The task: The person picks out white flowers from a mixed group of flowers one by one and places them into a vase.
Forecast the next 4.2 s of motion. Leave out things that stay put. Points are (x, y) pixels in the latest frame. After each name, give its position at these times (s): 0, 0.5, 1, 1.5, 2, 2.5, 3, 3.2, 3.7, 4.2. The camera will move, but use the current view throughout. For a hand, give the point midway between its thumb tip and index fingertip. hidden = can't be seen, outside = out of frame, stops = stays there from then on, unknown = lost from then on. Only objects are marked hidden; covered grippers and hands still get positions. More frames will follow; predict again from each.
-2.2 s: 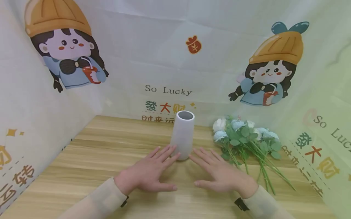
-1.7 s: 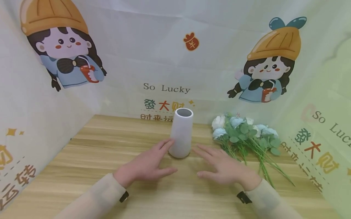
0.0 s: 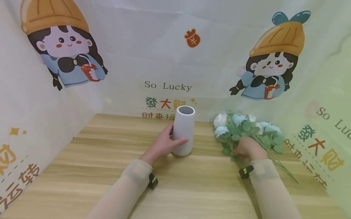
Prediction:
white rose: (220, 120) (220, 120) (220, 120) (220, 120) (220, 120) (220, 120) (220, 120) (213, 125) (207, 133) (206, 120)
pale blue flower sprig: (227, 141) (228, 135) (227, 127) (214, 131) (208, 135) (200, 143) stops
right hand: (227, 152) (229, 146) (228, 139) (216, 141) (207, 143) (217, 137) (237, 139) (237, 142) (233, 144) (229, 136)

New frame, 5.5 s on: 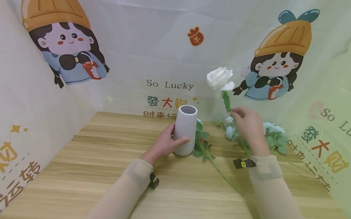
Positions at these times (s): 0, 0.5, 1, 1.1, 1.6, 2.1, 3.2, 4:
white rose: (220, 79) (234, 60) (303, 74) (311, 75) (299, 65) (247, 71) (184, 80) (188, 83)
right hand: (223, 111) (217, 100) (226, 89) (227, 88) (219, 93) (200, 102) (181, 114) (191, 111)

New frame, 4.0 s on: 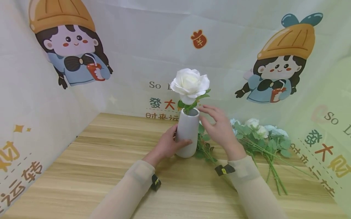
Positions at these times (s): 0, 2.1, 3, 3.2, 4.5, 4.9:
pale blue flower sprig: (240, 133) (239, 134) (217, 132) (213, 131) (210, 133) (210, 133)
right hand: (194, 113) (256, 144) (234, 140) (226, 140) unknown

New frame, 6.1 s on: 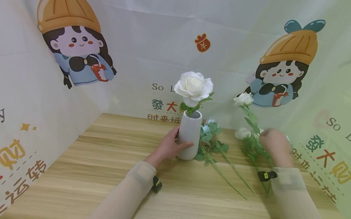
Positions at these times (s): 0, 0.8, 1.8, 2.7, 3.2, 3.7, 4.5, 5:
white rose: (244, 100) (239, 85) (237, 55) (310, 87) (261, 83) (236, 85) (225, 83) (222, 94)
right hand: (257, 139) (245, 122) (223, 104) (219, 99) (203, 109) (199, 112) (196, 114) (197, 114)

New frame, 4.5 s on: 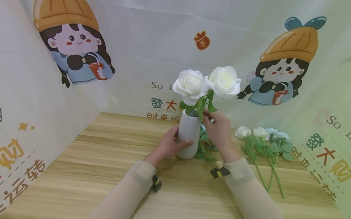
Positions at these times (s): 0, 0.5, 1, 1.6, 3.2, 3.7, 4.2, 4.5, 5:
white rose: (224, 82) (221, 93) (196, 95) (205, 94) stops
white rose: (242, 132) (242, 132) (242, 132) (242, 132) (242, 132) (243, 132) (241, 132) (239, 131) (237, 122)
right hand: (195, 113) (197, 113) (188, 116) (192, 115) (243, 145) (246, 149) (245, 149) (240, 147) (241, 143)

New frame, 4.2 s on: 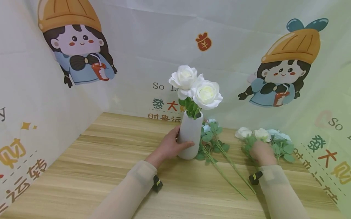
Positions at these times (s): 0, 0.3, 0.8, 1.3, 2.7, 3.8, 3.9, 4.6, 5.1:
white rose: (243, 133) (241, 132) (238, 123) (234, 102) (250, 69) (267, 86) (269, 88) (238, 91) (232, 94)
right hand: (246, 150) (242, 148) (242, 144) (239, 135) (228, 104) unknown

